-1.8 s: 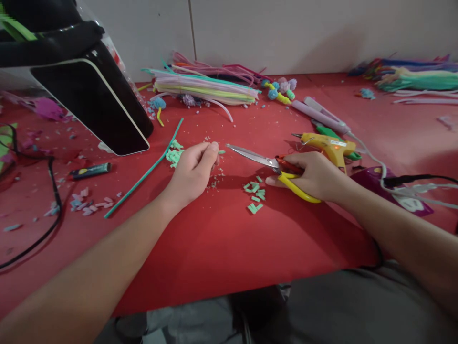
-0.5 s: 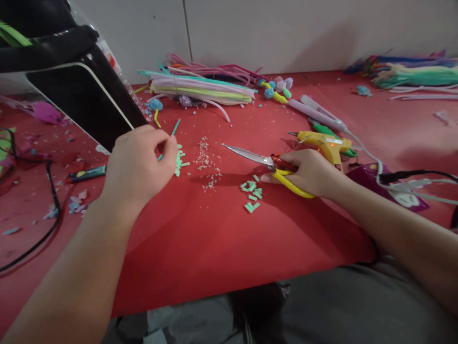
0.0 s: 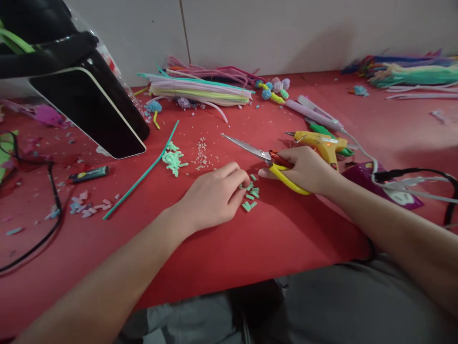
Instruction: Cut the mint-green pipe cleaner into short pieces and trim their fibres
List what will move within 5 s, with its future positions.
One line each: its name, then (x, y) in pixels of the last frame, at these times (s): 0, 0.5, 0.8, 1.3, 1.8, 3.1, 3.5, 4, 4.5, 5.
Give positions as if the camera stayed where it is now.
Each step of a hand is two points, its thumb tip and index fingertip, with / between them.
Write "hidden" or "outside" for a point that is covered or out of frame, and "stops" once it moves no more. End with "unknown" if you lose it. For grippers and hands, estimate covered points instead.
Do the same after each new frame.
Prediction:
short mint-green pipe cleaner piece: hidden hidden hidden hidden (236, 177) (247, 181) (246, 180) (246, 179) (245, 177) (242, 176)
left hand: (239, 188)/(244, 187) (235, 186)/(238, 187) (234, 182)/(237, 184) (237, 186)/(237, 184) (231, 174)/(231, 179) (245, 182)/(241, 175) (242, 183)/(244, 182) (241, 180)/(242, 181) (241, 179)/(244, 182) (235, 174)/(239, 180)
right hand: (255, 175)/(290, 170) (256, 175)/(291, 169) (256, 175)/(292, 169) (256, 175)/(291, 169) (256, 175)/(292, 169) (245, 185)/(262, 196) (248, 178)/(265, 193) (249, 179)/(268, 194) (244, 178)/(267, 196) (240, 180)/(267, 191)

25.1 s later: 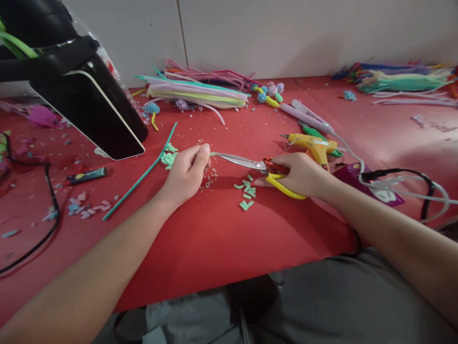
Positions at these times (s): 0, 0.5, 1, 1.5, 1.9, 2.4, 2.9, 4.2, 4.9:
yellow-handled scissors: (263, 167) (263, 166) (262, 167) (264, 163) (262, 163) (265, 155) (274, 155) (266, 142) (253, 152)
short mint-green pipe cleaner piece: (238, 186) (238, 186) (238, 186) (238, 186) (238, 186) (238, 186) (240, 185) (246, 176) (242, 183)
left hand: (210, 144)/(204, 169) (214, 146)/(206, 168) (215, 146)/(206, 169) (214, 147)/(206, 169) (177, 141)/(171, 159) (198, 156)/(197, 160) (236, 186)/(237, 187) (245, 176)/(239, 184) (238, 187)/(238, 192)
right hand: (254, 182)/(286, 174) (253, 182)/(286, 174) (253, 181)/(285, 174) (254, 176)/(287, 172) (253, 178)/(285, 173) (264, 167)/(283, 168) (280, 163)/(289, 164) (244, 180)/(258, 170) (241, 186)/(258, 176)

